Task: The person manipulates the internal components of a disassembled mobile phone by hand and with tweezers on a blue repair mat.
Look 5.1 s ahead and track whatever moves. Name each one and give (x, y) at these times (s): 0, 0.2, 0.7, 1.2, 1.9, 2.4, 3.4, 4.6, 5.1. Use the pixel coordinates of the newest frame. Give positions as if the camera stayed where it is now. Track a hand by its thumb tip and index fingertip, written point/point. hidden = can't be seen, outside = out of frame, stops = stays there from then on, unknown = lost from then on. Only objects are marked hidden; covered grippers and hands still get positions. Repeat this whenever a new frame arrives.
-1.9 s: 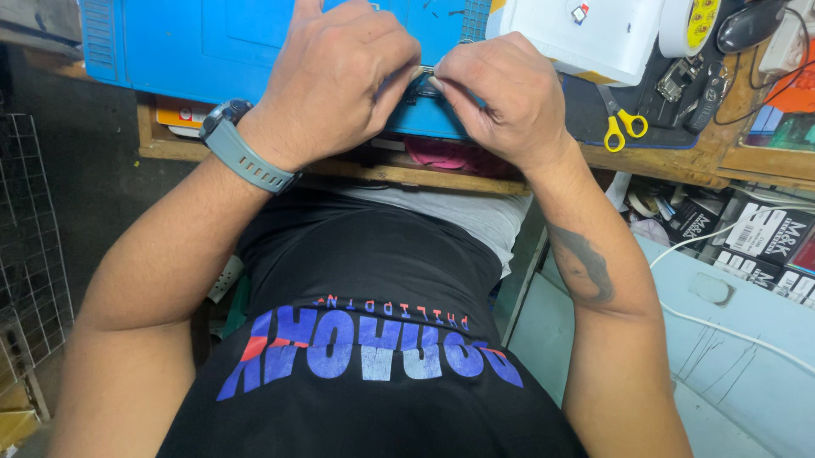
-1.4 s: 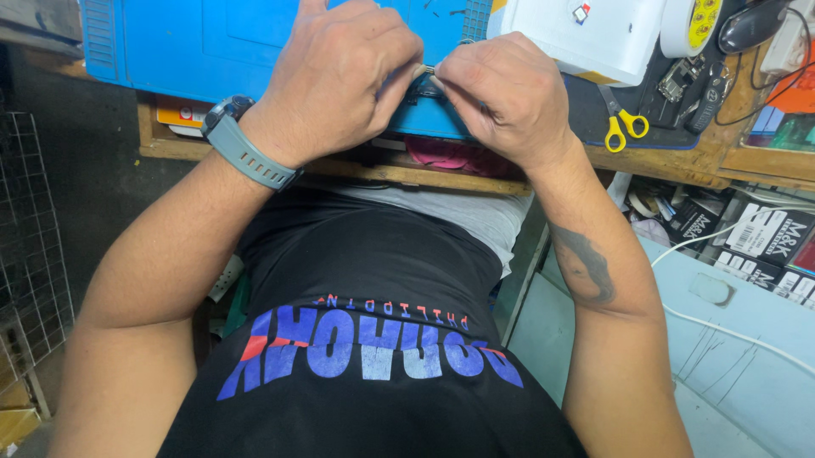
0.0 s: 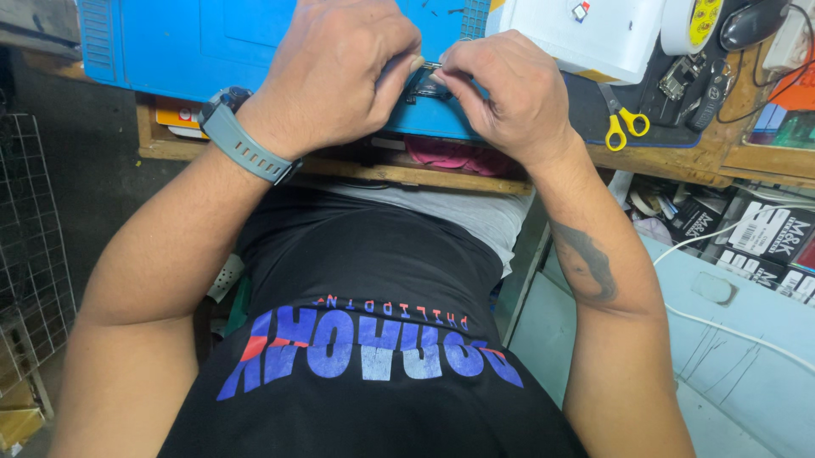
left hand: (406, 65)/(395, 62) (405, 65)/(397, 62) (407, 65)/(399, 62) (407, 66)/(399, 66) (391, 80)/(383, 65) (383, 77)/(381, 63) (389, 72)/(389, 62) stops
right hand: (446, 76)/(454, 68) (444, 76)/(451, 72) (445, 82)/(449, 75) (443, 78)/(449, 70) (441, 83)/(444, 73) (454, 72)/(431, 57) (462, 70)/(446, 62) (440, 81)/(442, 64) (440, 81)/(440, 64)

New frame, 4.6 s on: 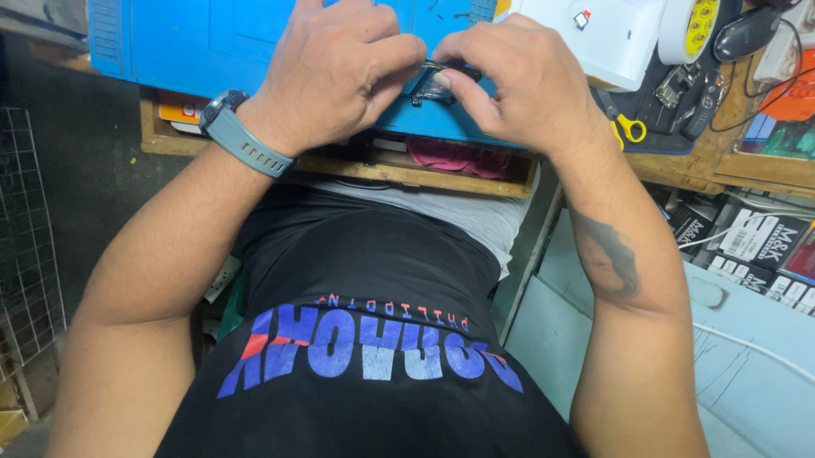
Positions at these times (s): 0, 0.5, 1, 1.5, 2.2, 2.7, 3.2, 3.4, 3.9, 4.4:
right hand: (449, 81)/(451, 65) (449, 81)/(450, 64) (451, 82)/(448, 61) (455, 82)/(446, 67) (464, 82)/(441, 63) (462, 85)/(441, 64) (464, 89)/(442, 68) (464, 85)/(442, 66) (459, 83)/(444, 66) (439, 70)/(446, 64)

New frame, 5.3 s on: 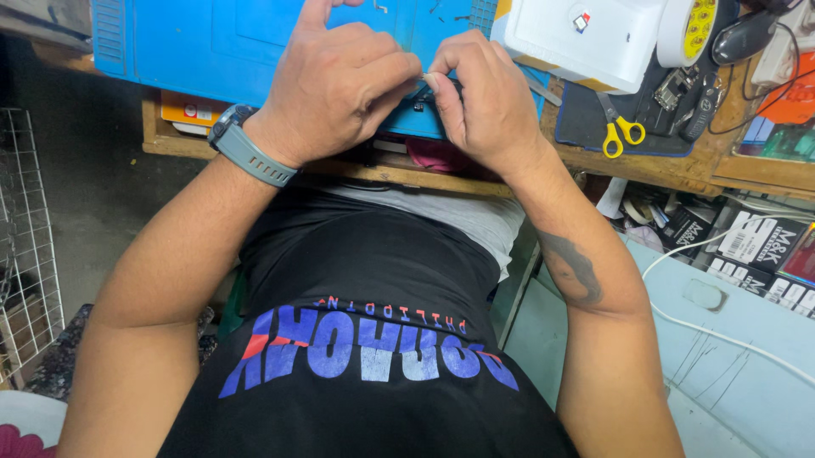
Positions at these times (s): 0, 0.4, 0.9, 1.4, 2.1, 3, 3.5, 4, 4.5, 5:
left hand: (397, 82)/(397, 81) (396, 84)/(395, 80) (401, 89)/(399, 77) (399, 91)/(397, 77) (394, 91)/(397, 80) (387, 88)/(410, 85) (392, 84)/(405, 68) (397, 84)/(404, 61) (396, 87)/(402, 61) (393, 85)/(406, 83)
right hand: (430, 78)/(441, 70) (458, 57)/(468, 53) (440, 72)/(452, 66) (440, 74)/(456, 75) (434, 81)/(456, 78) (436, 81)/(454, 80) (439, 75)/(446, 74) (439, 74)/(440, 69) (444, 80)/(448, 79) (442, 79)/(444, 73)

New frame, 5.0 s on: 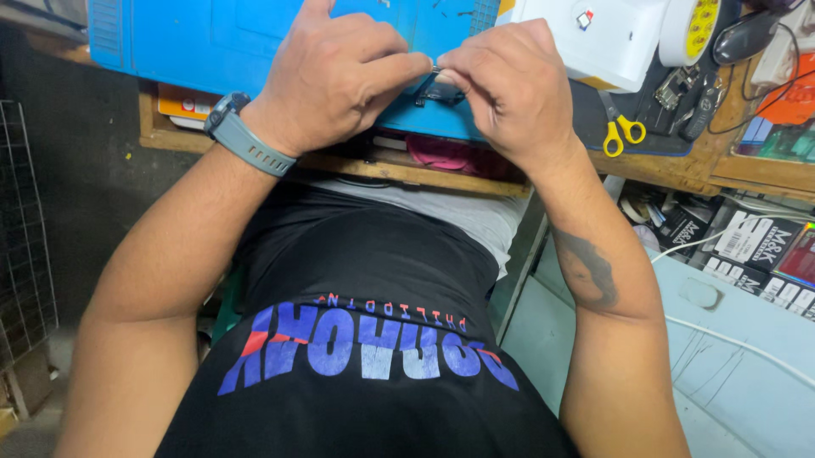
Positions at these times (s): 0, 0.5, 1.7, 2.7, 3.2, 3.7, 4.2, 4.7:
left hand: (399, 78)/(412, 76) (394, 81)/(412, 77) (395, 81)/(427, 71) (400, 79)/(423, 73) (393, 81)/(427, 73) (404, 76)/(414, 56) (407, 81)/(405, 70) (417, 80)/(405, 79)

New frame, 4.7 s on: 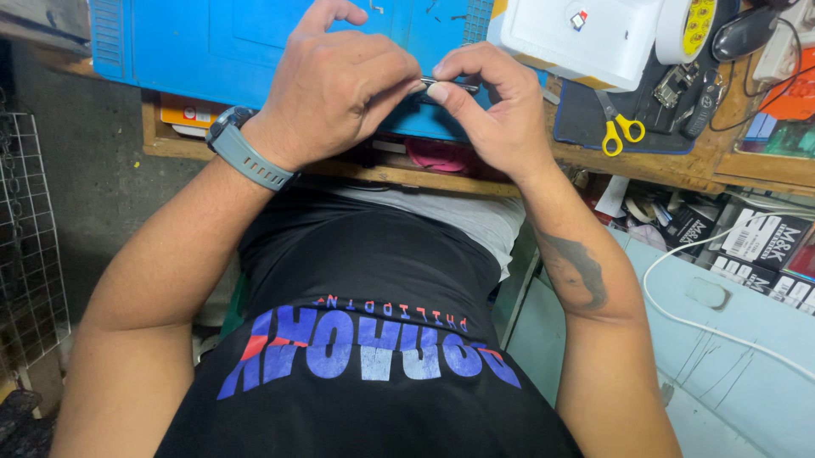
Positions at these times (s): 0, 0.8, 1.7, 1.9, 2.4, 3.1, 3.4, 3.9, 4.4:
left hand: (408, 85)/(397, 84) (421, 58)/(414, 58) (413, 84)/(404, 79) (421, 92)/(408, 81) (419, 84)/(417, 72) (422, 73)/(416, 55) (426, 79)/(423, 60) (424, 86)/(424, 68) (426, 88)/(420, 72)
right hand: (435, 90)/(444, 73) (446, 82)/(451, 65) (440, 97)/(458, 80) (439, 96)/(458, 81) (439, 95)/(458, 80) (439, 93)/(457, 76) (439, 92)/(457, 75) (440, 94)/(458, 74) (452, 80)/(455, 79)

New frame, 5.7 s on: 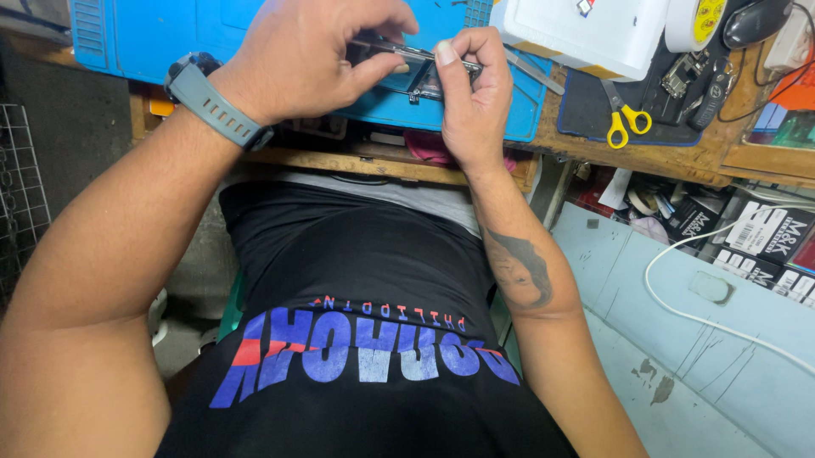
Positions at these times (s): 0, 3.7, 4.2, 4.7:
disassembled mobile phone: (402, 66) (381, 64) hidden hidden
metal tweezers: (525, 66) hidden (491, 46) (477, 67)
right hand: (444, 49)/(449, 58) (444, 45)/(435, 36) (483, 54)/(496, 32) (471, 75)/(484, 68)

